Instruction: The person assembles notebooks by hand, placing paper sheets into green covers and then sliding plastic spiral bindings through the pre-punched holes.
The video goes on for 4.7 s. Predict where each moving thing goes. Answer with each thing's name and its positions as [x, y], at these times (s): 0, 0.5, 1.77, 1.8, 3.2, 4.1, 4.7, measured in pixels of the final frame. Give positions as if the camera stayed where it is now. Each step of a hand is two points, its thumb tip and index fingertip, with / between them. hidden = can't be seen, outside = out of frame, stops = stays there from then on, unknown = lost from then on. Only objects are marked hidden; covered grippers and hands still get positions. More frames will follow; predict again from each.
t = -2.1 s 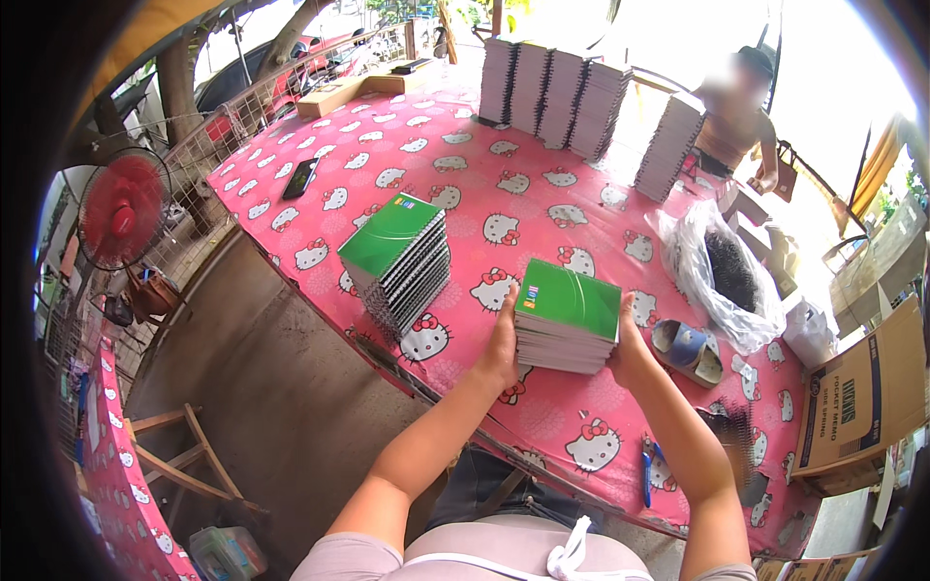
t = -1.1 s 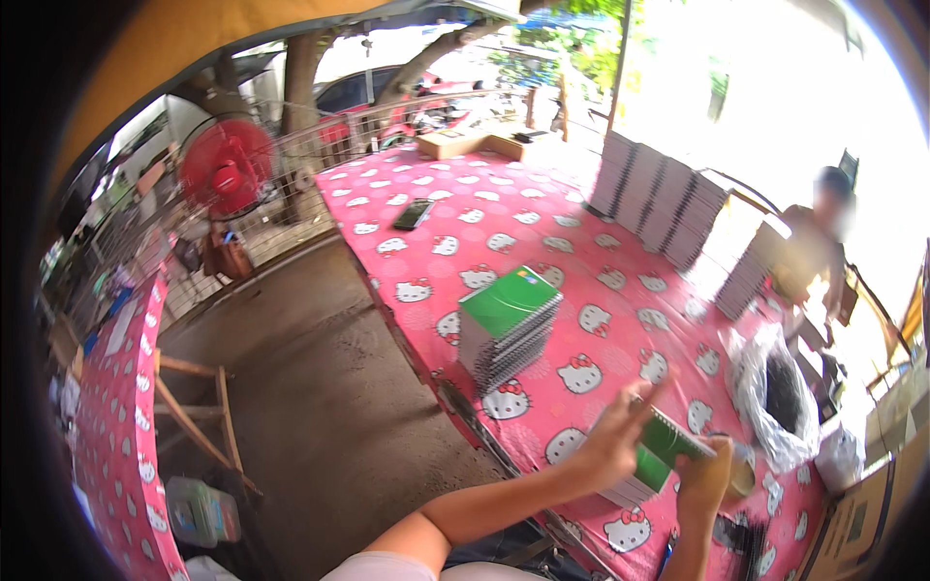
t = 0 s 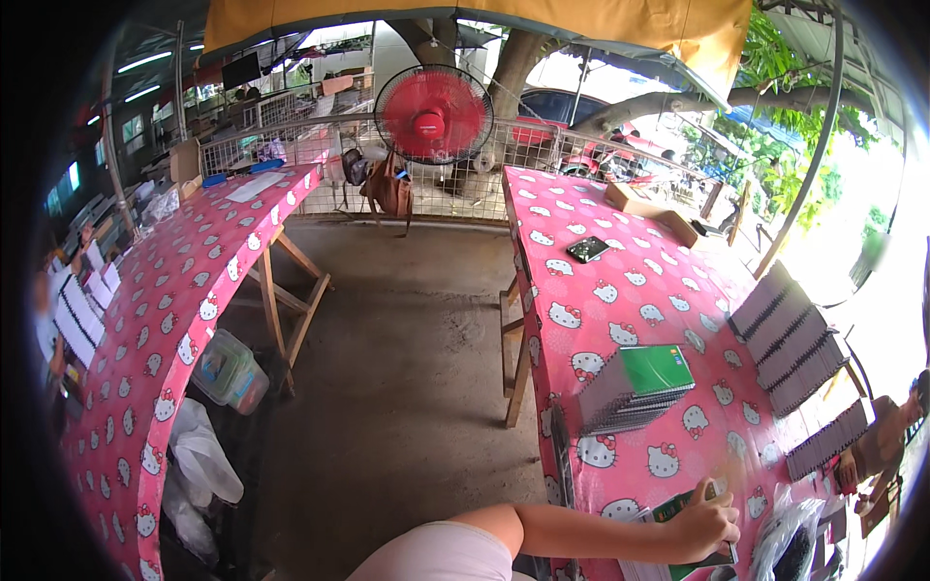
green notebook: [683, 511] [698, 522] [694, 529] stops
blue slipper: outside outside outside outside outside [780, 542] [706, 566]
black spiral coil: hidden [726, 579] [725, 560] [726, 561] outside [730, 557] [731, 519]
left hand: [721, 547]/[725, 542] [718, 544]/[721, 531] [709, 553]/[722, 537] [713, 559]/[725, 543] [703, 537]/[723, 520] [706, 515]/[722, 490] [708, 501]/[716, 486]
right hand: outside outside [720, 563]/[734, 556] [723, 567]/[736, 561] outside [738, 544]/[758, 520] outside/[724, 567]

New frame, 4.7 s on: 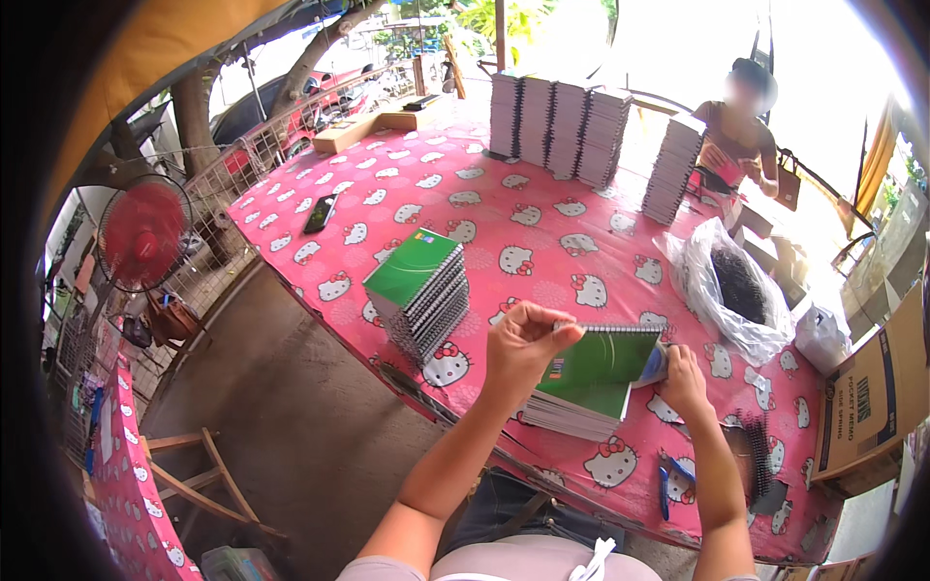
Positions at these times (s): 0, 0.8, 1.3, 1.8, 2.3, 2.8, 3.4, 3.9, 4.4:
green notebook: [596, 367] [584, 358] [580, 363] [415, 261] stops
green notebook: hidden hidden hidden [574, 384] [573, 379] [589, 366] [562, 361] [584, 366] [583, 367]
blue-handled pliers: [670, 481] [648, 462] [603, 433] [674, 452] [675, 459] stops
black spiral coil: [613, 330] [608, 359] [603, 372] hidden hidden hidden hidden hidden hidden
black spiral coil: hidden hidden hidden hidden hidden hidden hidden [754, 435] [686, 383]
left hand: [571, 334]/[564, 316] [587, 396]/[583, 385] [572, 405]/[577, 400] [368, 249]/[360, 263] [362, 261]/[357, 261] [547, 346]/[517, 289] [584, 361]/[577, 320] [626, 354]/[619, 346] [627, 372]/[621, 354]
right hand: [670, 377]/[677, 347] [640, 477]/[654, 444] [604, 451]/[605, 428] [668, 466]/[686, 447] [620, 378]/[632, 351] [632, 364]/[644, 344] [593, 374]/[614, 360] [730, 433]/[742, 428] [668, 382]/[673, 364]

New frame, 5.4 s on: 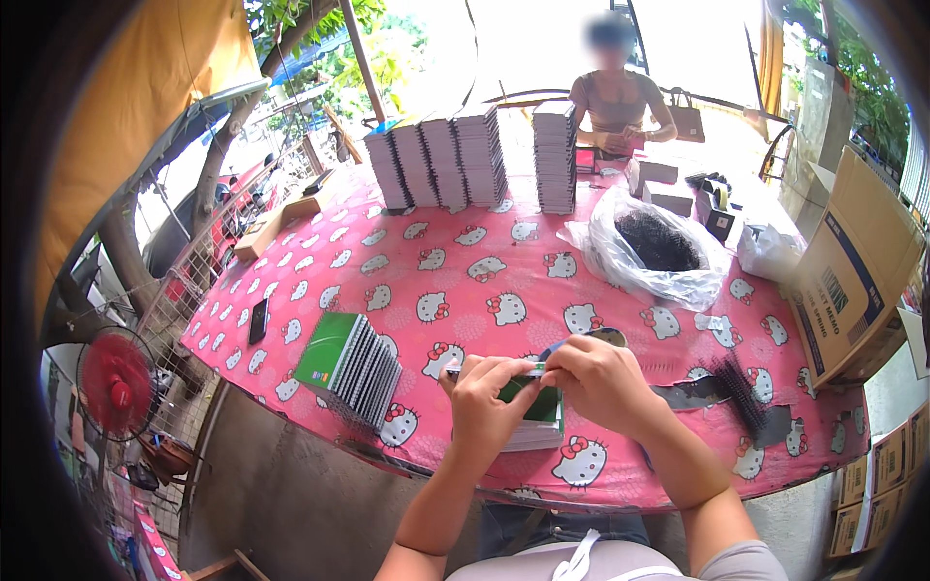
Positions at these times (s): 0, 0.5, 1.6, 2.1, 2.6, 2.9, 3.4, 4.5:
green notebook: [511, 383] [516, 384] [518, 388] [531, 379] [514, 391] [495, 381] [508, 413] [376, 458]
blue slipper: [593, 343] [581, 354] [523, 324] [592, 348] [597, 351] stops
black spiral coil: [581, 372] [621, 376] [545, 372] [525, 360] [496, 382] [484, 370] hidden hidden
left hand: [536, 383]/[528, 365] [539, 383]/[527, 361] [476, 383]/[460, 360] [488, 379]/[473, 354] [490, 392]/[478, 369] [491, 383]/[478, 360] [448, 424]/[442, 371] [334, 405]/[356, 391]
right hand: [550, 380]/[559, 369] [598, 344]/[598, 327] [552, 340]/[534, 311] [618, 357]/[614, 328] [517, 414]/[523, 380] [484, 382]/[486, 358] [473, 390]/[462, 377] [358, 427]/[332, 410]

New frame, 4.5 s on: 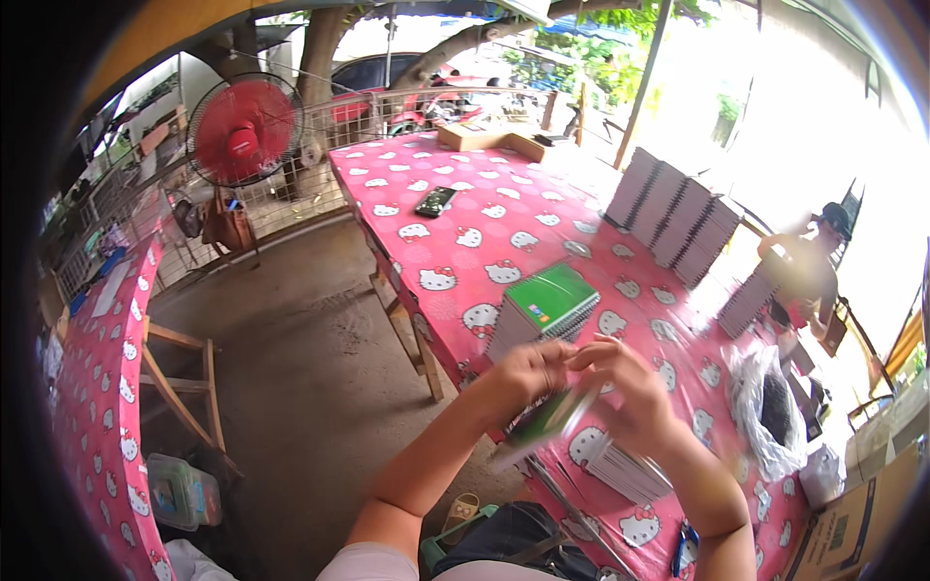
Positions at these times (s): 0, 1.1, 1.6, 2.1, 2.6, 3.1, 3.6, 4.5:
green notebook: [545, 423] [560, 294] stops
green notebook: hidden [658, 442] [669, 436] [678, 438] [688, 443] [679, 448] [665, 429] [655, 448]
left hand: [553, 353]/[569, 355] [597, 390]/[593, 353] [644, 428]/[659, 386] [642, 428]/[650, 411] [646, 414]/[648, 406] [640, 410]/[625, 396] [641, 424]/[659, 370] [667, 442]/[670, 431]
right hand: [583, 392]/[583, 363] [676, 460]/[689, 445] [677, 448]/[694, 438] [698, 442]/[711, 428] [713, 448]/[720, 441] [701, 450]/[708, 440] [673, 447]/[695, 436] [662, 469]/[690, 454]

